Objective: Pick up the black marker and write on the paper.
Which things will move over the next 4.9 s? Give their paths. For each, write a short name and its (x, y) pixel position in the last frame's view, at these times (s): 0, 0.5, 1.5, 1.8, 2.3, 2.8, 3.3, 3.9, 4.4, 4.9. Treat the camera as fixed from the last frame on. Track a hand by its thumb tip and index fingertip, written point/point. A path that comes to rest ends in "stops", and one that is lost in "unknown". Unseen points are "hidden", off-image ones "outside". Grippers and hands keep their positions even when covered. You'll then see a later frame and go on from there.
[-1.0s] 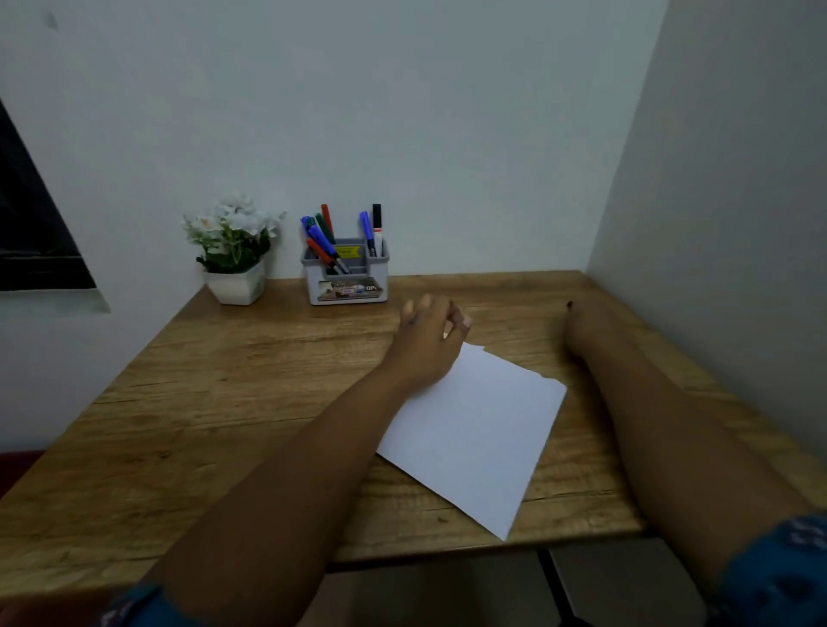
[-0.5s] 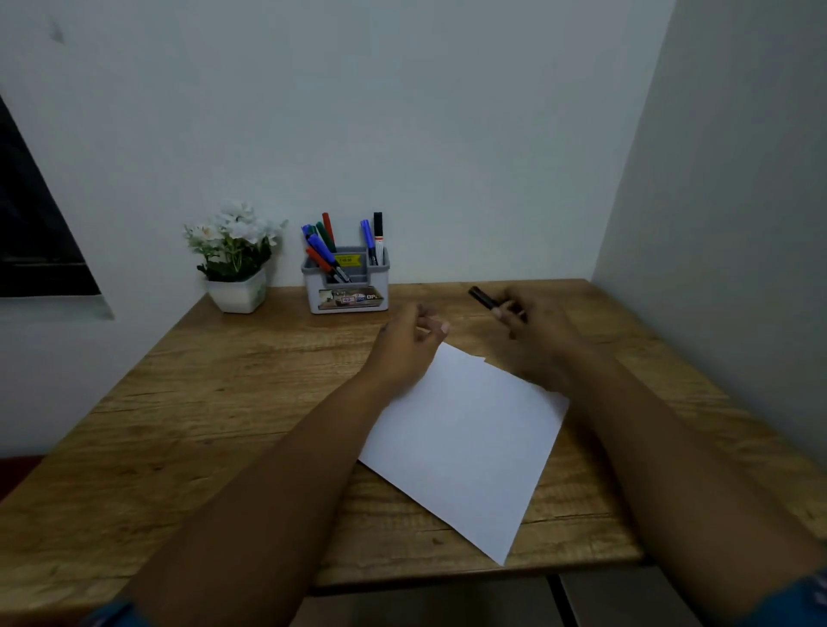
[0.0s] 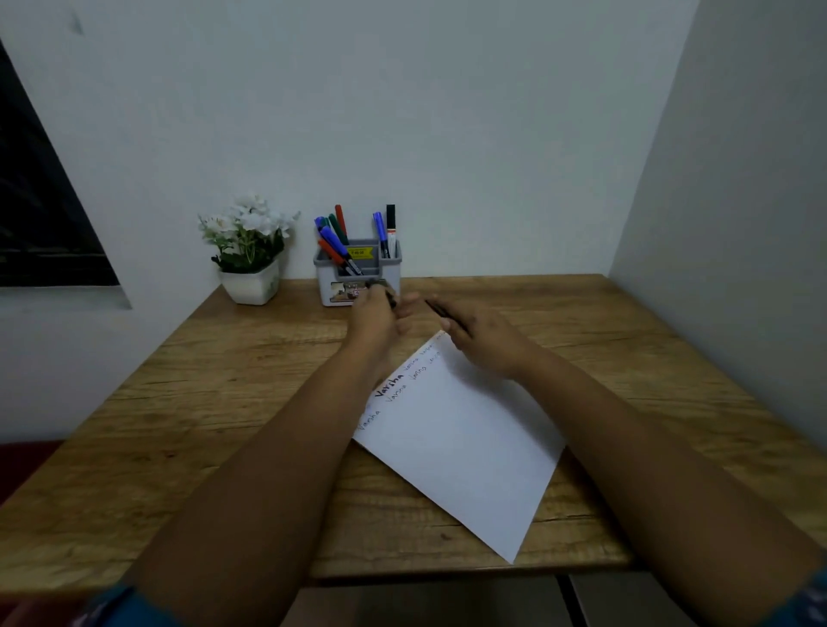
black marker with green end: (452, 318) (495, 282) (481, 315) (482, 314) (483, 314) (485, 312) (485, 312) (488, 309) (497, 277) (482, 283)
black marker cap: (390, 296) (405, 320) (410, 324) (410, 324) (409, 324) (411, 326) (411, 327) (411, 326) (404, 306) (408, 308)
left hand: (383, 292)/(400, 291) (424, 362)/(418, 318) (422, 360)/(422, 324) (422, 360)/(423, 327) (422, 359)/(424, 324) (422, 359)/(425, 322) (422, 360)/(425, 323) (422, 359)/(425, 325) (401, 296)/(420, 303) (406, 300)/(412, 294)
right hand: (444, 319)/(422, 294) (472, 292)/(463, 306) (447, 343)/(445, 346) (451, 341)/(446, 343) (451, 340)/(448, 342) (454, 337)/(452, 340) (453, 334)/(453, 338) (458, 334)/(456, 339) (478, 259)/(460, 276) (469, 279)/(475, 290)

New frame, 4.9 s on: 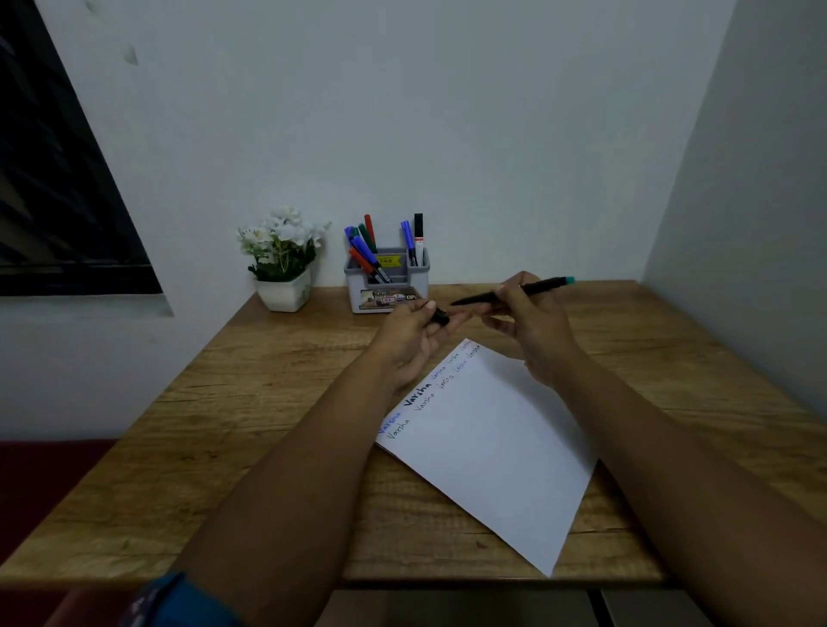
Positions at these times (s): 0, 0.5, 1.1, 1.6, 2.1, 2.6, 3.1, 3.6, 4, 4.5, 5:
black marker with green end: (513, 291) (511, 286) (517, 290) (500, 294) (477, 299) (430, 310) (420, 230) (415, 241) stops
black marker cap: (437, 315) (440, 315) (439, 311) (445, 307) (433, 301) (408, 270) (419, 206) (411, 226) stops
white paper sheets: (488, 450) (488, 450) (488, 450) (488, 450) (488, 450) (488, 450) (488, 450) (488, 450) (488, 450) (485, 433) (478, 404)
left hand: (435, 307)/(441, 301) (454, 322)/(450, 302) (441, 303)/(448, 303) (438, 299)/(460, 300) (435, 292)/(449, 293) (419, 285)/(398, 263) (399, 291)/(376, 263) (407, 302)/(378, 268) (406, 304)/(374, 268) (428, 329)/(430, 322) (459, 374)/(436, 344)
right hand: (499, 287)/(506, 298) (494, 280)/(495, 289) (506, 287)/(508, 293) (481, 290)/(485, 297) (458, 298)/(460, 298) (430, 315)/(412, 258) (426, 238)/(420, 184) (424, 254)/(415, 208) (428, 253)/(413, 215) (480, 397)/(468, 356) (500, 372)/(525, 349)

